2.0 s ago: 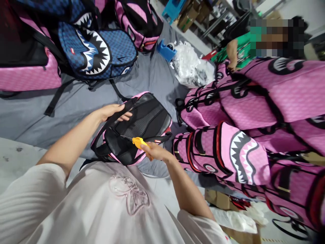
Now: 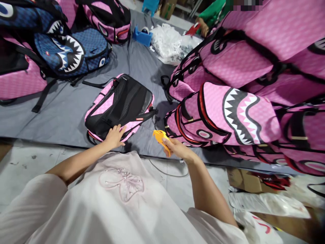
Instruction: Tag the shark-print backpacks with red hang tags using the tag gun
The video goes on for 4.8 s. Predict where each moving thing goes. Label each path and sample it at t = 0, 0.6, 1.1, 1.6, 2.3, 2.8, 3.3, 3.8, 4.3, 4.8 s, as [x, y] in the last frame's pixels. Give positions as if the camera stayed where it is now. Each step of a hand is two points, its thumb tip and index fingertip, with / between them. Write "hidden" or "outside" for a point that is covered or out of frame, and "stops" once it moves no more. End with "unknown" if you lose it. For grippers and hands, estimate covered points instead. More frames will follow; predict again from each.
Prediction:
yellow gun tool with metal nozzle: [161, 138] [169, 129] [130, 157] [127, 148] [120, 140] [127, 140] [128, 137] [129, 139] [128, 138] [127, 149]
pink shark-print backpack: [120, 110] [120, 109] [116, 107] [115, 105] [116, 103] [117, 103] [117, 101] [115, 103] [113, 101] [113, 99]
left hand: [124, 142]/[126, 127] [125, 130]/[127, 123] [90, 111]/[93, 111] [95, 110]/[100, 111] [97, 112]/[100, 112] [97, 111]/[102, 112] [96, 105]/[105, 109] [91, 102]/[104, 105] [89, 99]/[103, 104] [87, 101]/[100, 107]
right hand: [162, 138]/[165, 150] [162, 135]/[164, 145] [129, 161]/[133, 162] [123, 153]/[131, 150] [117, 146]/[124, 144] [126, 145]/[134, 141] [127, 144]/[133, 139] [129, 144]/[135, 137] [128, 144]/[133, 140] [123, 156]/[127, 154]

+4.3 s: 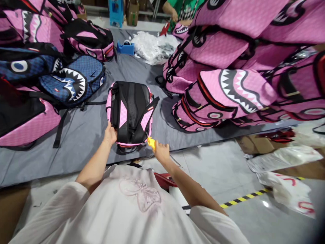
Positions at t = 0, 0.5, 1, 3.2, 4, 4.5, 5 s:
yellow gun tool with metal nozzle: [151, 143] [155, 153] [139, 162] hidden hidden hidden hidden
pink shark-print backpack: [130, 114] [130, 112] [129, 113] [162, 126] [141, 122] [137, 122] [144, 121]
left hand: [110, 119]/[121, 119] [107, 121]/[120, 123] [122, 132]/[120, 127] [164, 133]/[163, 134] [145, 109]/[142, 113] [140, 103]/[138, 108] [149, 106]/[144, 111]
right hand: [153, 149]/[156, 144] [155, 161]/[157, 158] [139, 168]/[142, 167] unknown

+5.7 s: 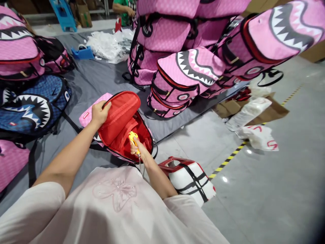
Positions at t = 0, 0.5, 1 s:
yellow gun tool with metal nozzle: [134, 139] [128, 117] [131, 118]
pink shark-print backpack: [118, 126] [101, 115] [107, 116]
left hand: [108, 102]/[106, 108] [111, 112]/[107, 104] [120, 143]/[120, 142]
right hand: [133, 136]/[131, 144] [124, 120]/[130, 121] [121, 104]/[128, 107]

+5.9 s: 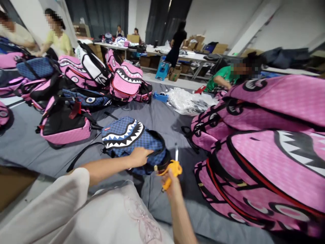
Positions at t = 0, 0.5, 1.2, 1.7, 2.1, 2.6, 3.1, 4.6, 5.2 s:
yellow gun tool with metal nozzle: [174, 169] [174, 169] [161, 181] [149, 167] [148, 167] [160, 159] [146, 162] [143, 155] [166, 146]
blue checkered shark-print backpack: [135, 144] [148, 160] [141, 162] [137, 161] [138, 160] [138, 159] [138, 161] [137, 159] [134, 156]
left hand: [147, 157]/[153, 152] [111, 158]/[110, 156] [120, 148]/[118, 143] [114, 151]/[111, 146] [115, 151]/[112, 146] [116, 151]/[113, 146] [116, 150]/[113, 146] [117, 151]/[113, 146] [129, 156]/[127, 144]
right hand: [168, 168]/[164, 169] [172, 166]/[168, 169] [159, 180]/[158, 183] [148, 169]/[152, 171] [147, 169]/[150, 172] [157, 161]/[160, 164] [146, 163]/[150, 165] [147, 153]/[151, 157] [164, 146]/[166, 151]

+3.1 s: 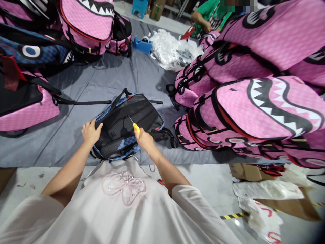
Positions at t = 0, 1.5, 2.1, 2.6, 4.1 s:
yellow gun tool with metal nozzle: [137, 129] [132, 122] [155, 108] [162, 113] [152, 120]
blue checkered shark-print backpack: [128, 129] [126, 127] stops
left hand: [101, 124]/[95, 119] [102, 124]/[95, 119] [117, 126]/[112, 114] [149, 107]/[151, 101] [145, 118]/[142, 107]
right hand: [137, 129]/[140, 131] [136, 120]/[140, 122] [153, 109]/[155, 113] [158, 112]/[159, 117] [151, 120]/[151, 122]

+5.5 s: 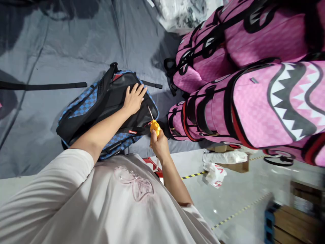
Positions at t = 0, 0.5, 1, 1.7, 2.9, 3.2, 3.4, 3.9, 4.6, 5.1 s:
yellow gun tool with metal nozzle: [155, 128] [136, 121] [138, 124] [132, 139] [158, 153] [162, 146] [177, 140] [166, 148] [167, 144] [156, 128]
blue checkered shark-print backpack: [108, 115] [113, 119] [114, 123] [116, 125] [120, 119] [124, 118] [124, 115] [127, 118] [124, 117] [123, 116]
left hand: [143, 101]/[146, 90] [104, 119]/[98, 104] [68, 115]/[88, 123] [98, 132]/[97, 119] [116, 147]/[114, 136] [112, 136]/[115, 136] [106, 129]/[112, 133] [116, 137]/[118, 136] [136, 120]/[137, 116] [138, 121]/[134, 113]
right hand: [152, 131]/[152, 131] [138, 122]/[138, 122] [131, 128]/[132, 131] [136, 135]/[139, 135] [161, 151]/[162, 151] [163, 147]/[162, 145] [171, 143]/[167, 143] [168, 145]/[168, 148] [165, 146]/[162, 147] [157, 130]/[158, 129]

